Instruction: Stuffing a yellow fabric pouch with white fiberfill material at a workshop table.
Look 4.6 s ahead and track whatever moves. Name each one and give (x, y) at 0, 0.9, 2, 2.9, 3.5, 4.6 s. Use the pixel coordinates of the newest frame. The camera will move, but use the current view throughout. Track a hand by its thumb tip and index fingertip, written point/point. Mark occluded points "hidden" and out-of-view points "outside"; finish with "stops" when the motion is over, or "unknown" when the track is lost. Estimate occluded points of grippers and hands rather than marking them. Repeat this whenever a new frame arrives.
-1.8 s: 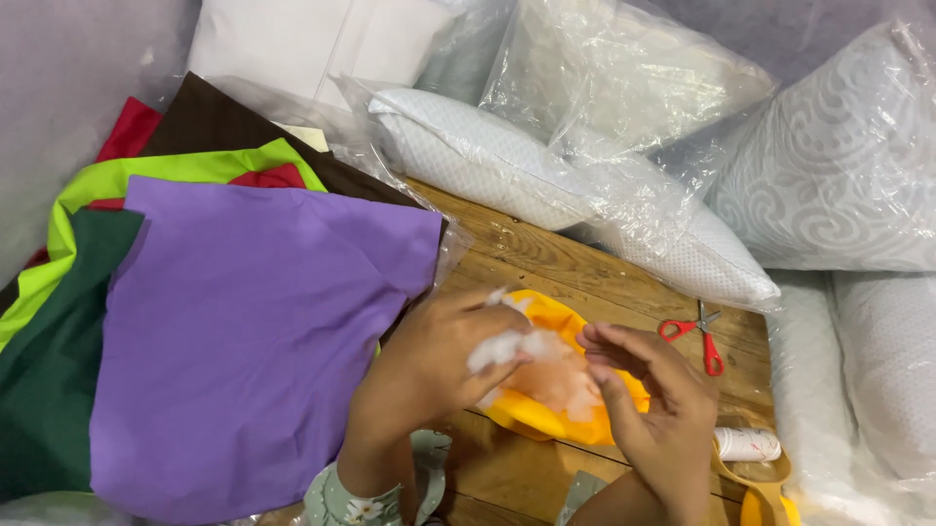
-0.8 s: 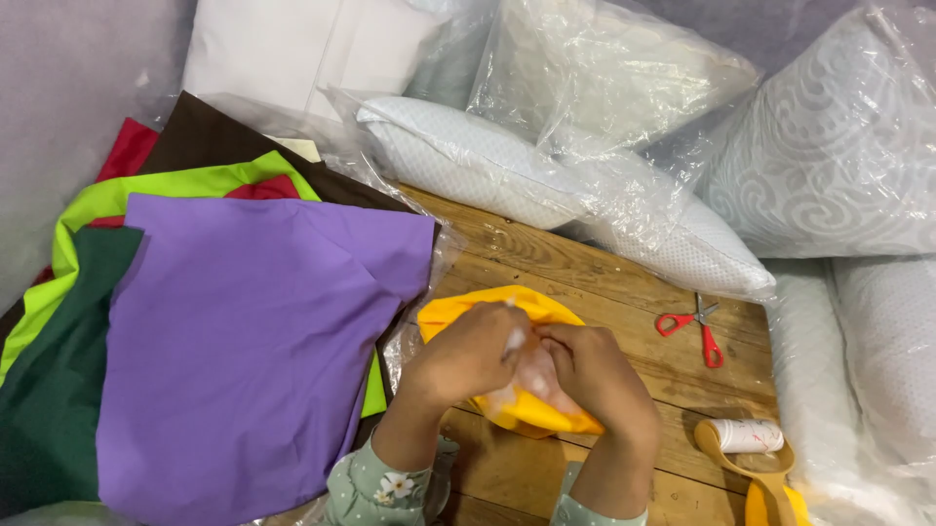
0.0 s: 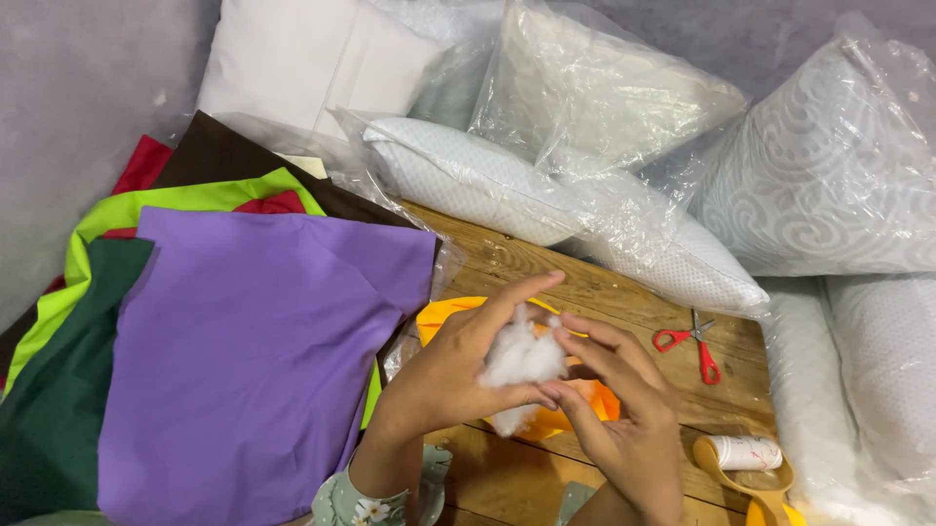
clump of white fiberfill: (521, 362) (440, 310) (487, 335) (459, 299) (456, 350) (484, 328)
left hand: (558, 400)/(558, 280) (461, 307)/(466, 252) (508, 302)/(496, 272) (465, 291)/(474, 286) (449, 332)/(458, 319) (507, 323)/(504, 305)
right hand: (554, 378)/(561, 335) (583, 358)/(580, 351) (541, 389)/(568, 328) (679, 364)/(680, 350) (499, 337)/(492, 339) (587, 372)/(590, 371)

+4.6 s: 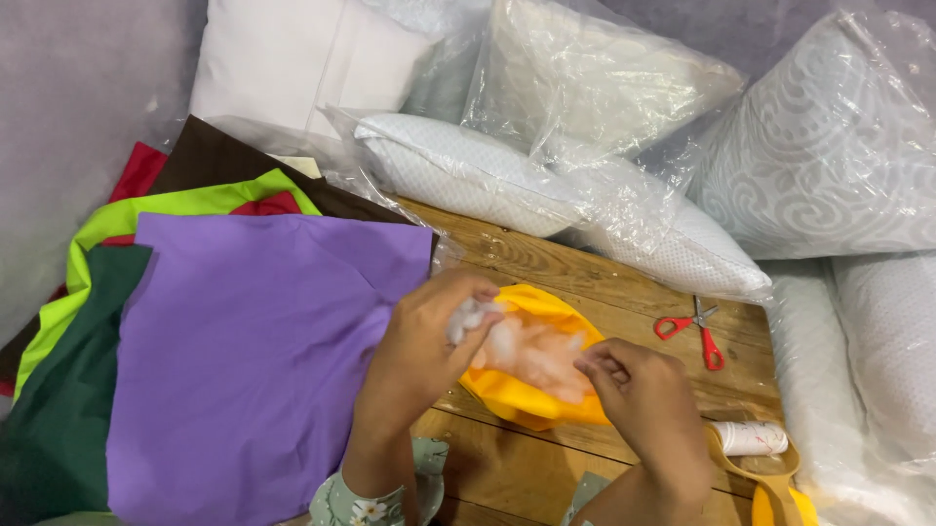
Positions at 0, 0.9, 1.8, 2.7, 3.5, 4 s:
clump of white fiberfill: (475, 321) (497, 322) (482, 317) (489, 315) (530, 358) (479, 338)
left hand: (498, 316)/(495, 298) (524, 318)/(526, 298) (502, 297)/(508, 281) (527, 316)/(529, 279) (550, 379)/(568, 320) (499, 333)/(507, 309)
right hand: (583, 363)/(587, 361) (534, 365)/(553, 329) (560, 342)/(558, 344) (557, 336)/(561, 320) (573, 352)/(557, 350) (544, 356)/(554, 328)

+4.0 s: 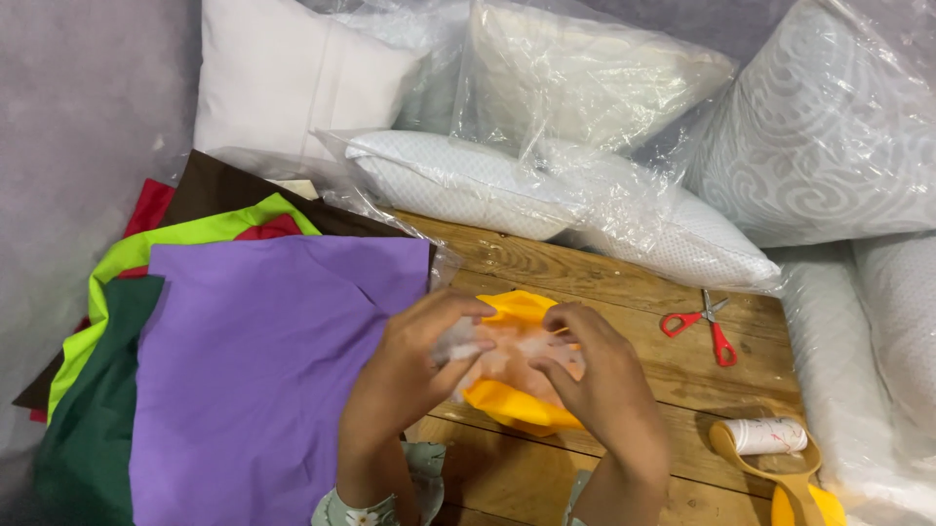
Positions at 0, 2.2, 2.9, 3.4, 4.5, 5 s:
yellow fabric pouch: (522, 362) (531, 384) (540, 351) (541, 356) (559, 366) (572, 499)
clump of white fiberfill: (468, 348) (540, 435) (545, 354) (544, 365) (529, 386) (529, 505)
left hand: (484, 342)/(489, 318) (529, 462)/(520, 456) (517, 355)/(504, 345) (553, 399)/(541, 359) (493, 376)/(487, 362) (495, 487)/(497, 445)
right hand: (537, 362)/(546, 334) (570, 455)/(579, 440) (560, 401)/(568, 383) (563, 378)/(556, 376) (545, 404)/(564, 375) outside/(548, 455)

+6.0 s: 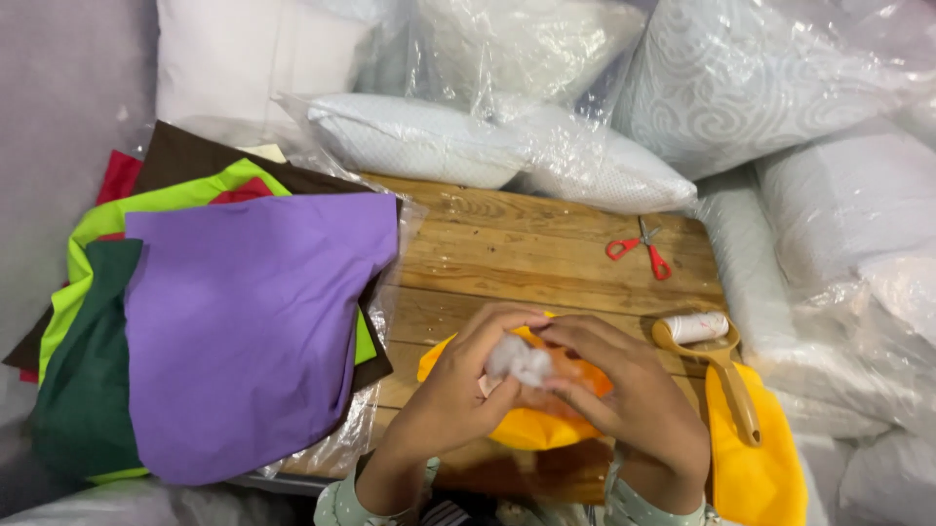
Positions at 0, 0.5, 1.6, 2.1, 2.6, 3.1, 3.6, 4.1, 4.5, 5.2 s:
yellow fabric pouch: (534, 394) (534, 394) (534, 394) (534, 394) (534, 394) (534, 394) (534, 394) (525, 303) (514, 289) (514, 289)
clump of white fiberfill: (515, 361) (499, 342) (530, 289) (541, 271) (507, 264) hidden hidden hidden hidden hidden
left hand: (505, 377)/(541, 323) (494, 324)/(503, 330) (525, 288)/(543, 275) (534, 279)/(551, 240) (511, 268)/(521, 252) (520, 291)/(524, 296) (523, 327)/(528, 278) (512, 322)/(499, 298) (508, 310)/(510, 273) outside
right hand: (549, 382)/(539, 342) (595, 353)/(591, 362) (564, 241)/(571, 221) (562, 274)/(550, 267) (582, 266)/(583, 255) (544, 307)/(529, 299) (544, 299)/(526, 267) (540, 328)/(527, 305) (560, 287)/(554, 274) outside

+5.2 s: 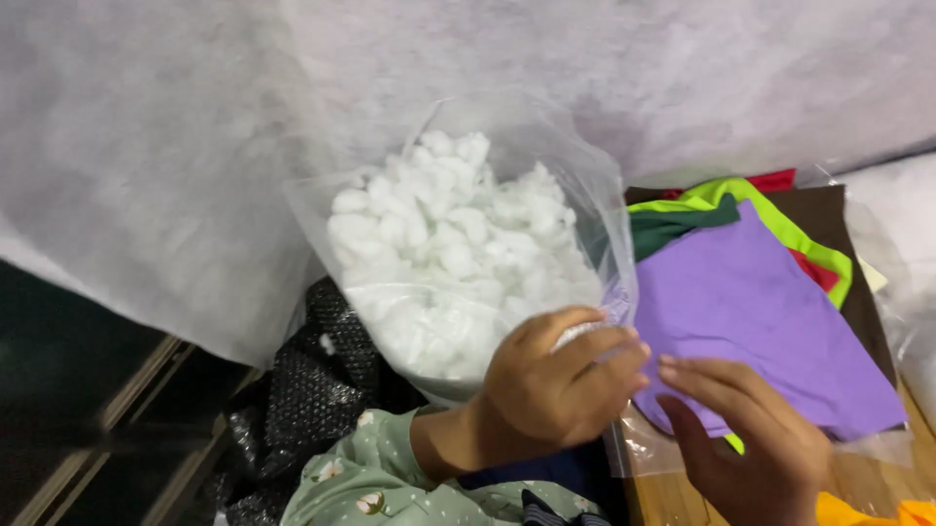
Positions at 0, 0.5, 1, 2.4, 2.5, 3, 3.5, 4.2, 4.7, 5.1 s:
clump of white fiberfill: hidden hidden (632, 277) outside outside outside outside outside outside outside
left hand: (639, 371)/(638, 352) (532, 352)/(499, 344) (564, 347)/(518, 279) outside outside outside outside outside outside outside
right hand: (662, 393)/(659, 376) (522, 317)/(514, 301) (609, 287)/(622, 272) outside outside outside outside outside outside outside

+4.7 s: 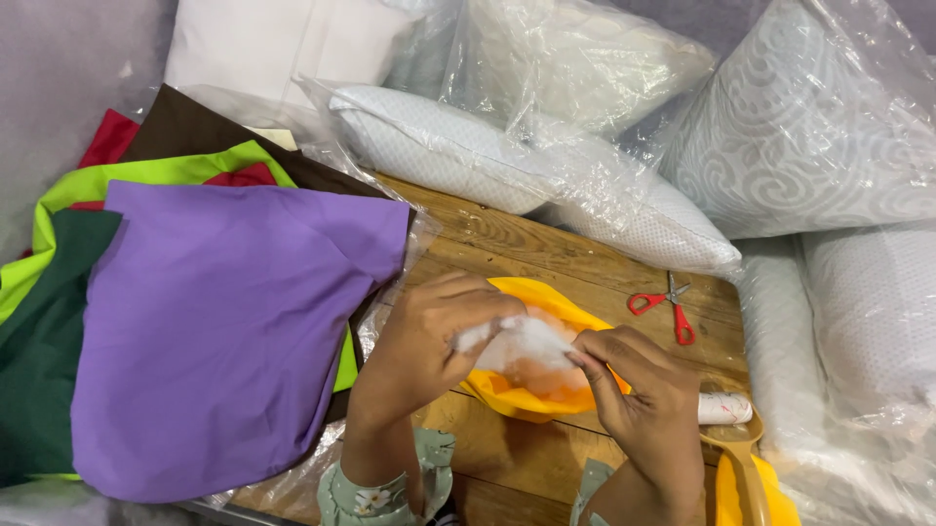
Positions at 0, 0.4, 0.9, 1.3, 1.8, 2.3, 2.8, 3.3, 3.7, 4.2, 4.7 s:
clump of white fiberfill: (512, 343) (404, 299) (483, 307) (523, 347) (482, 301) (510, 319) (505, 320) (500, 337) (478, 308) (510, 333) (511, 340)
left hand: (498, 319)/(523, 318) (405, 268)/(416, 268) (482, 325)/(495, 283) (528, 348)/(537, 333) (473, 329)/(499, 271) (492, 343)/(521, 300) (532, 328)/(524, 300) (538, 388)/(505, 325) (477, 323)/(485, 307) (487, 342)/(514, 327) (490, 345)/(525, 318)
right hand: (578, 348)/(576, 353) (612, 339)/(610, 339) (528, 356)/(530, 331) (571, 348)/(564, 336) (567, 354)/(567, 350) (608, 353)/(613, 363) (593, 345)/(583, 339) (555, 337)/(534, 322) (630, 324)/(633, 320) (544, 355)/(532, 341) (559, 368)/(557, 350)

